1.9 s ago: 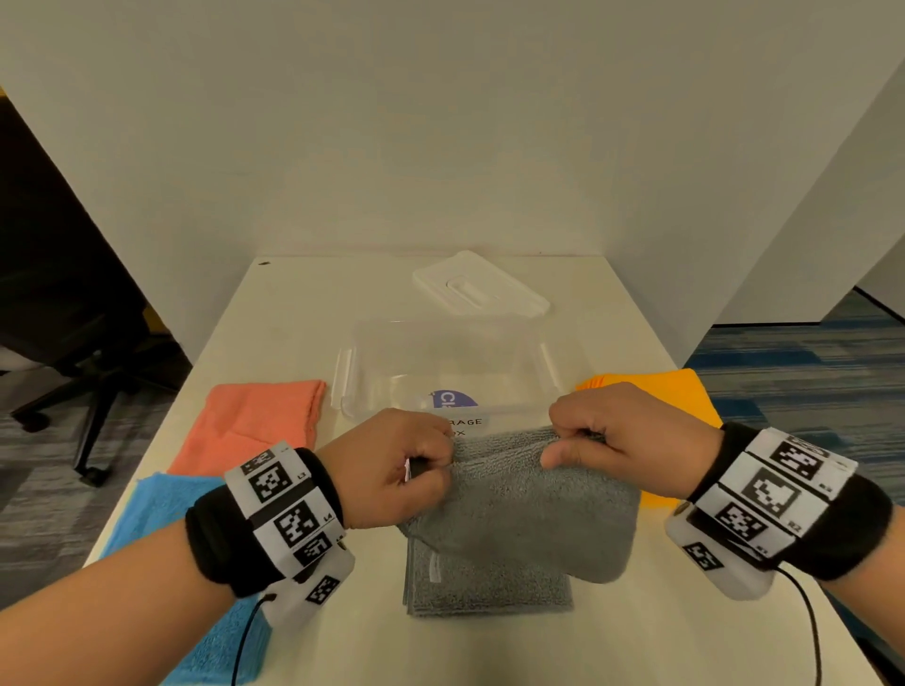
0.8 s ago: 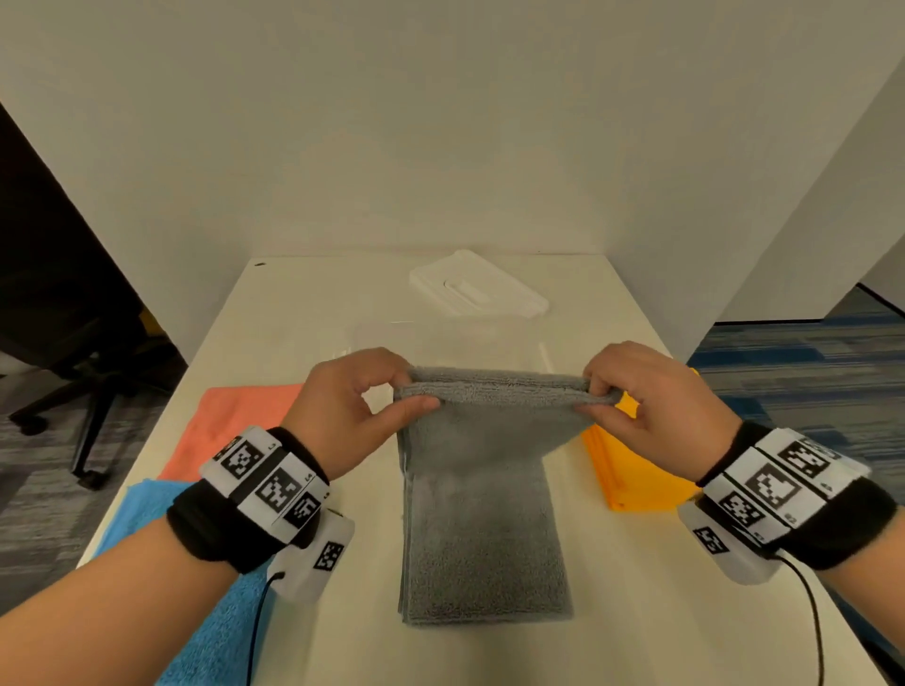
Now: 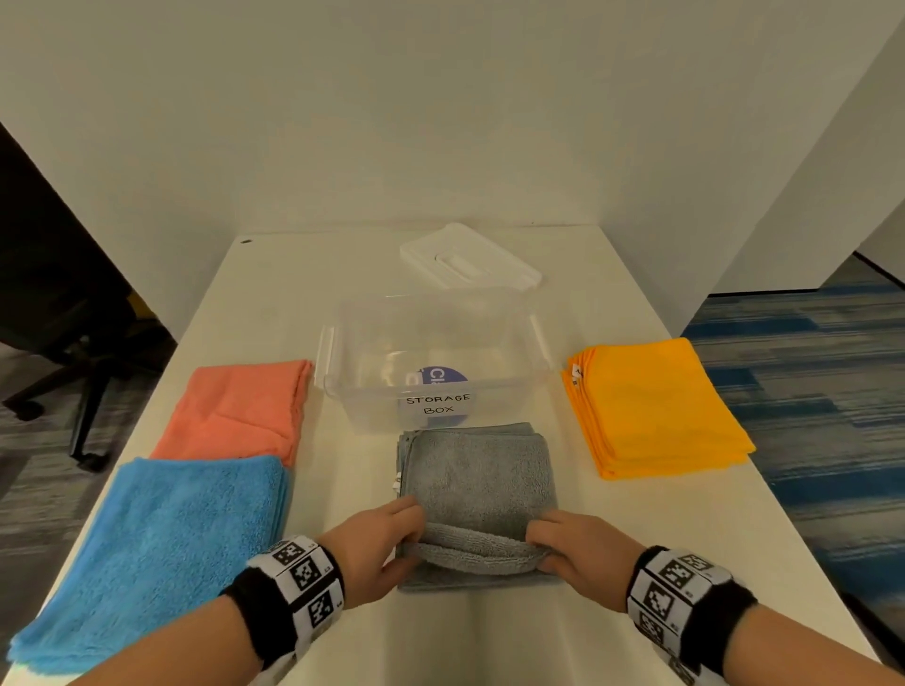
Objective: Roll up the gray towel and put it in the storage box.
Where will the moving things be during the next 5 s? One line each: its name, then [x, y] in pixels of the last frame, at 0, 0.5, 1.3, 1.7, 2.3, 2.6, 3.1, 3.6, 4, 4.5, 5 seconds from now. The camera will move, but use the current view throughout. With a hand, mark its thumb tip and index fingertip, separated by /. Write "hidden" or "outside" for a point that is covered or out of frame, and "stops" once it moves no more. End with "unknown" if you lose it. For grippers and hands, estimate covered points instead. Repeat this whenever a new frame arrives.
gray towel: [478, 506] [476, 508] [478, 497] [478, 487] [477, 485] [477, 485] [477, 472] [480, 471] [481, 476] [477, 476] [473, 460]
left hand: [416, 552]/[412, 545] [419, 536]/[404, 552] [478, 534]/[482, 532] [471, 527]/[474, 518] [471, 524]/[472, 513] [468, 509]/[470, 514] [480, 528]/[487, 518] [472, 511]/[478, 498] [474, 508]/[473, 484] [470, 487]/[462, 493] [475, 518]/[486, 492]
right hand: [534, 554]/[524, 540] [519, 535]/[531, 543] [528, 533]/[526, 538] [498, 554]/[483, 538] [500, 521]/[491, 516] [500, 516]/[494, 509] [506, 495]/[501, 505] [518, 557]/[503, 533] [501, 495]/[497, 488] [498, 489]/[499, 486] [502, 479]/[497, 483]

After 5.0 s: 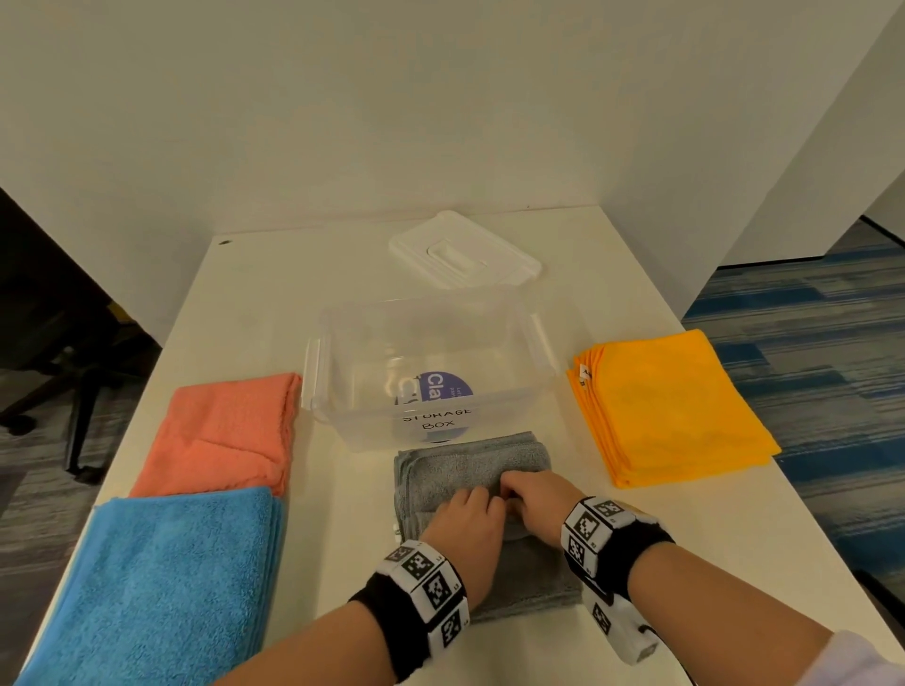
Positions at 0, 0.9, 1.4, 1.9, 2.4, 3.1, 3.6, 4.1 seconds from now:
gray towel: [478, 477] [488, 477] [488, 479] [492, 472] [490, 473] [490, 465] [490, 468] [482, 446]
left hand: [483, 543]/[494, 513] [483, 509]/[483, 495] [473, 499]/[481, 485] [471, 487]/[486, 468] [478, 468]/[482, 460] [467, 467]/[466, 447] [459, 478]/[467, 448] [466, 455]/[473, 435]
right hand: [510, 496]/[505, 499] [511, 497]/[498, 492] [510, 476]/[499, 475] [503, 473]/[494, 464] [504, 478]/[487, 468] [503, 465]/[484, 444] [512, 511]/[490, 472] [495, 455]/[472, 434]

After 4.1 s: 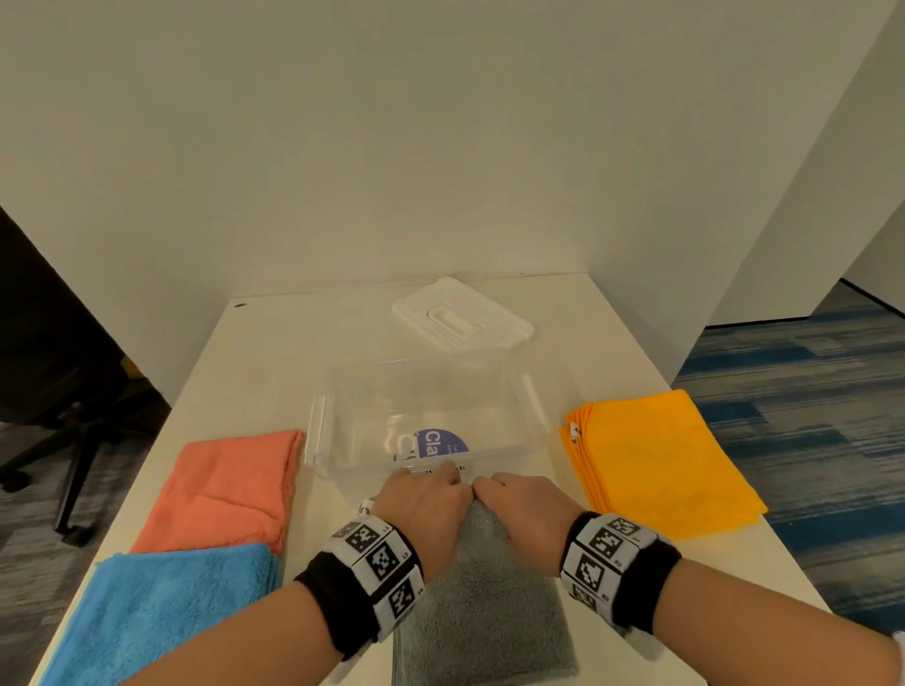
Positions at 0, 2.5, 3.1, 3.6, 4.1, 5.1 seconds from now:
gray towel: [475, 502] hidden [455, 462] [466, 465] [450, 458] [450, 458]
right hand: [488, 512]/[466, 490] [517, 433]/[514, 375] [517, 431]/[512, 375] [519, 431]/[511, 375] [519, 429]/[514, 376] [519, 611]/[510, 606]

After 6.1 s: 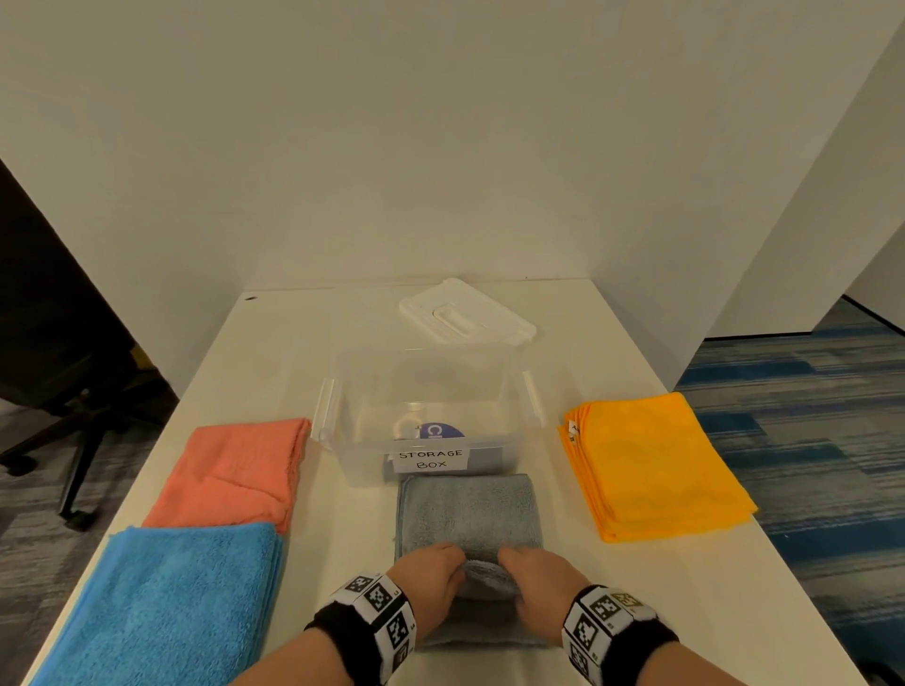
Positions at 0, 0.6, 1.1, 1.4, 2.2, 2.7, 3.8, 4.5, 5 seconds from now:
gray towel: [472, 545] [470, 539] [469, 543] [467, 537] [469, 530] [470, 530] [469, 514] [473, 513] [474, 530]
left hand: [461, 560]/[458, 564] [448, 564]/[438, 572] [452, 560]/[442, 548] [467, 591]/[474, 571] [459, 576]/[465, 553] [465, 541]/[458, 538] [463, 568]/[469, 556] [471, 537]/[470, 509] [461, 544]/[471, 525]
right hand: [511, 587]/[497, 565] [496, 550]/[519, 571] [493, 565]/[514, 557] [499, 562]/[507, 553] [508, 622]/[490, 592] [494, 538]/[484, 537] [488, 526]/[483, 523] [507, 523]/[491, 510] [504, 554]/[484, 531]

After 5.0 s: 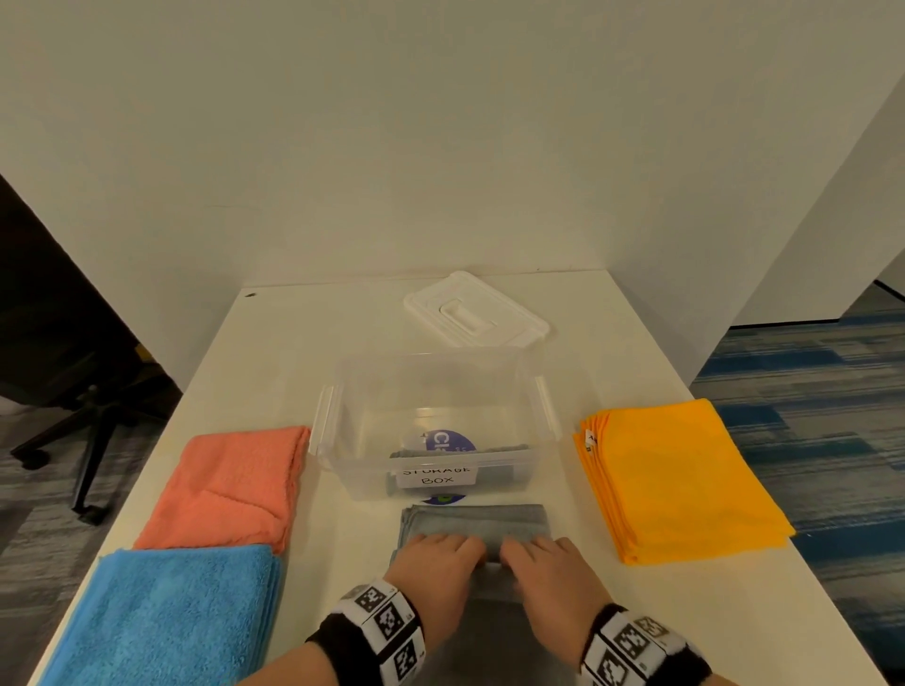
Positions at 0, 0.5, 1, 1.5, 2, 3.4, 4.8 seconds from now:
gray towel: [484, 545] [484, 566] [482, 562] [480, 552] [482, 551] [493, 531] [503, 525]
left hand: [469, 571]/[480, 550] [473, 605]/[477, 577] [473, 572]/[475, 572] [478, 623]/[481, 627] [461, 567]/[475, 554] [491, 529]/[476, 518] [480, 549]/[497, 518]
right hand: [515, 581]/[494, 555] [517, 601]/[496, 578] [512, 633]/[491, 633] [512, 575]/[492, 569] [495, 651]/[484, 607] [518, 548]/[500, 521] [513, 565]/[502, 528]

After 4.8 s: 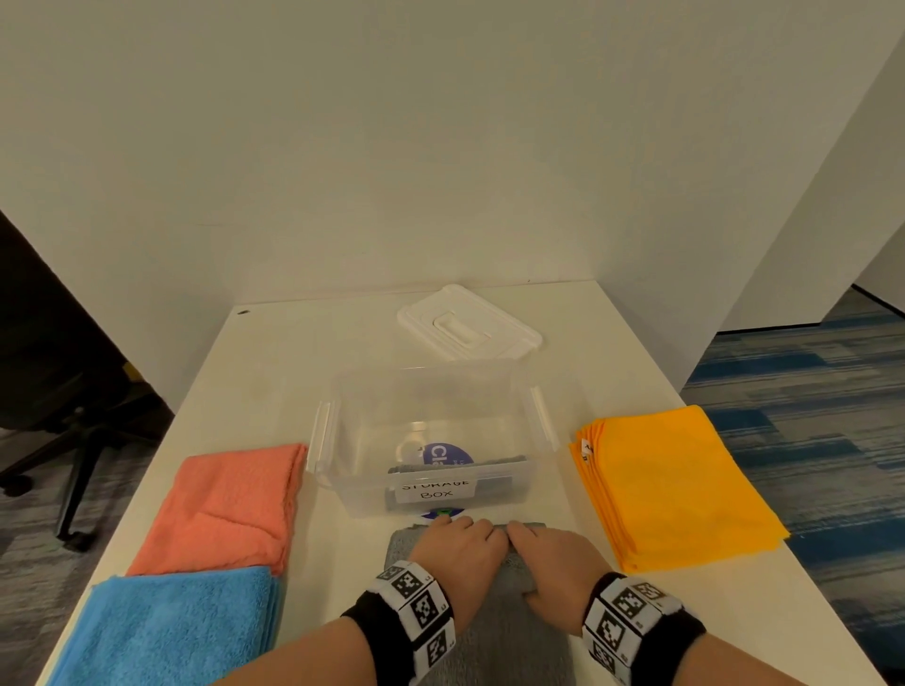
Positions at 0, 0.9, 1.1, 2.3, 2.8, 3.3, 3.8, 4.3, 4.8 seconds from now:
gray towel: [503, 537] [490, 419] [451, 394] hidden [458, 450] stops
left hand: [482, 563]/[498, 530] [482, 421]/[470, 408] [450, 396]/[445, 385] unknown
right hand: [515, 578]/[502, 540] [508, 439]/[506, 393] [529, 434]/[538, 391] [531, 435]/[531, 402] [531, 436]/[530, 404] [533, 434]/[532, 405] [529, 427]/[551, 406] [534, 575]/[520, 578] [513, 685]/[495, 634]

